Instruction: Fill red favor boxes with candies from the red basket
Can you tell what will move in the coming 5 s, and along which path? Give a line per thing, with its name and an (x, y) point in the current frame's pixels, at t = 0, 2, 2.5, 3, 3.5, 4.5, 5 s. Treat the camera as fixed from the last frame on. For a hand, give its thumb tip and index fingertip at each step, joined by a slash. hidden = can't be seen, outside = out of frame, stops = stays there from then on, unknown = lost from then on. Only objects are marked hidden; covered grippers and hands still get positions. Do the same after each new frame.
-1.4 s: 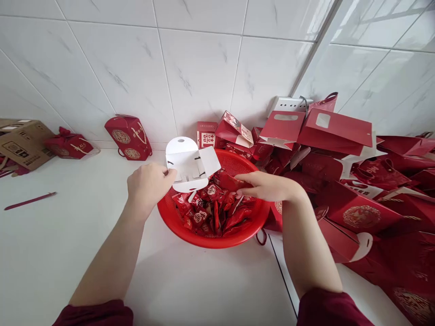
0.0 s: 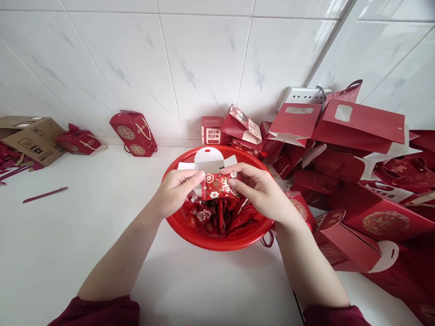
red favor box with gold emblem: (207, 172) (202, 180) (166, 148) (168, 147) (168, 148) (173, 154) (177, 156)
red floral candy packet: (219, 186) (204, 188) hidden hidden hidden hidden hidden
left hand: (205, 172)/(204, 188) (194, 173)/(199, 164) (144, 142)/(144, 131) (144, 143)/(142, 129) (146, 144)/(145, 130) (153, 148)/(156, 136) (157, 150)/(159, 138)
right hand: (230, 180)/(221, 173) (216, 171)/(210, 180) (239, 172)/(236, 175) unknown

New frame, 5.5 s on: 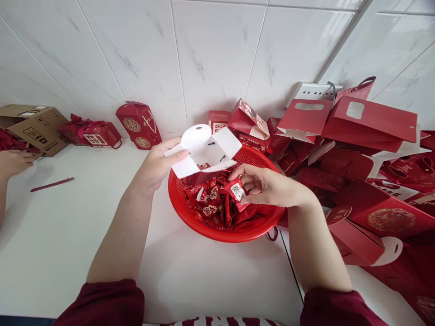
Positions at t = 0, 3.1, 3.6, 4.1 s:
red favor box with gold emblem: (205, 154) hidden hidden (197, 160)
red candy packet with white label: (237, 193) hidden hidden (199, 165)
right hand: (243, 201)/(231, 183) (239, 182)/(234, 188) (230, 168)/(222, 164) (227, 169)/(228, 172)

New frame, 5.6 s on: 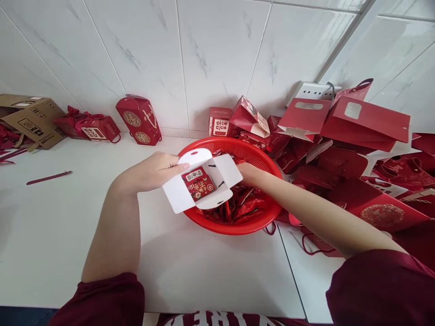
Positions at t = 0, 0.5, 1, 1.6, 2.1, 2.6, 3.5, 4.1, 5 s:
red favor box with gold emblem: (202, 182) (201, 181) (209, 182) (211, 189) (211, 188) (210, 183) (218, 189) (218, 189) (224, 186)
red candy packet with white label: (198, 183) (199, 184) (210, 182) (215, 188) (213, 187) (214, 187) hidden hidden hidden
small red and yellow candy: hidden (246, 174) (250, 172) (217, 176) hidden hidden hidden hidden hidden
left hand: (191, 167)/(172, 177) (188, 165)/(174, 179) (201, 164)/(185, 176) (202, 178)/(183, 181) (196, 182)/(182, 186) (190, 163)/(198, 173) (213, 190)/(215, 162) (212, 186)/(207, 183) (226, 183)/(229, 158)

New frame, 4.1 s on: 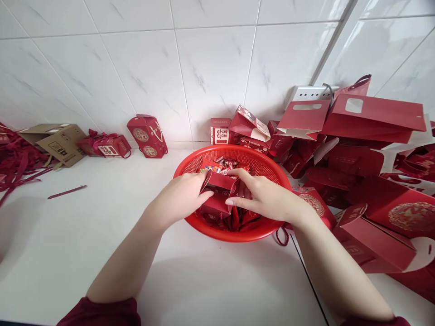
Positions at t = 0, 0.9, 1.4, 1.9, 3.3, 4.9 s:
red favor box with gold emblem: (217, 193) (236, 185) (231, 184) (150, 162) (154, 193) (135, 104)
left hand: (212, 190)/(208, 187) (226, 187)/(229, 162) (224, 188)/(224, 159) (149, 176)/(151, 140) (160, 191)/(153, 176) (142, 98)/(125, 99)
right hand: (228, 200)/(227, 176) (231, 187)/(234, 178) (240, 180)/(235, 173) (256, 174)/(252, 171) (249, 189)/(248, 189) (264, 170)/(260, 172)

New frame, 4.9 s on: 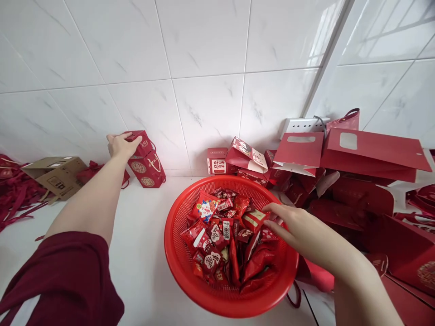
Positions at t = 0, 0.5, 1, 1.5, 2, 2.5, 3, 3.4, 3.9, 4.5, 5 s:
red favor box with gold emblem: (136, 144) (135, 144) (135, 144) (134, 143) (141, 153) stops
red favor box with gold emblem and cord: (316, 273) (316, 273) (316, 273) (316, 273) (316, 273) (316, 273) (327, 259) (309, 244) (352, 234) (231, 243) (227, 237)
left hand: (144, 136)/(128, 136) (146, 144)/(109, 136) unknown
right hand: (267, 217)/(263, 217) (264, 213)/(263, 215) (265, 212)/(261, 213) (266, 215)/(262, 215) (272, 221)/(272, 221) (327, 219)/(317, 208) (335, 254)/(314, 233) (302, 258)/(298, 231) (386, 208)/(377, 207) (246, 263)/(246, 255) (246, 250)/(255, 245)

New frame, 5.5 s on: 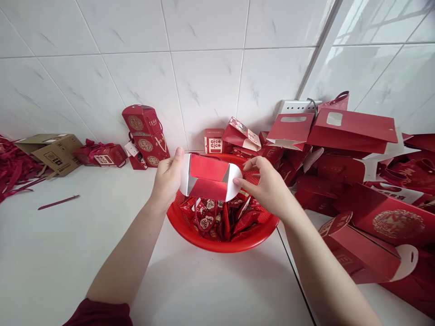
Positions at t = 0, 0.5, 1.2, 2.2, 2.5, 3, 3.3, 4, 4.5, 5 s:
red favor box with gold emblem and cord: (209, 179) (218, 181) (219, 177) (224, 190) (224, 198) (233, 186) (226, 195) (223, 172) (212, 176) (211, 187)
left hand: (182, 147)/(187, 169) (211, 170)/(193, 159) (204, 174)/(188, 184) (200, 179)/(190, 188) (205, 179)/(198, 190) (220, 201)/(225, 164) (211, 177)/(216, 158) (221, 198)/(224, 156) (206, 193)/(208, 156) (209, 204)/(215, 170)
right hand: (237, 177)/(246, 174) (240, 184)/(250, 197) (235, 180)/(252, 193) (242, 170)/(238, 161) (228, 188)/(235, 191) (249, 169)/(258, 188) (238, 173)/(256, 192) (239, 175)/(239, 182) (240, 189)/(236, 190) (249, 198)/(248, 206)

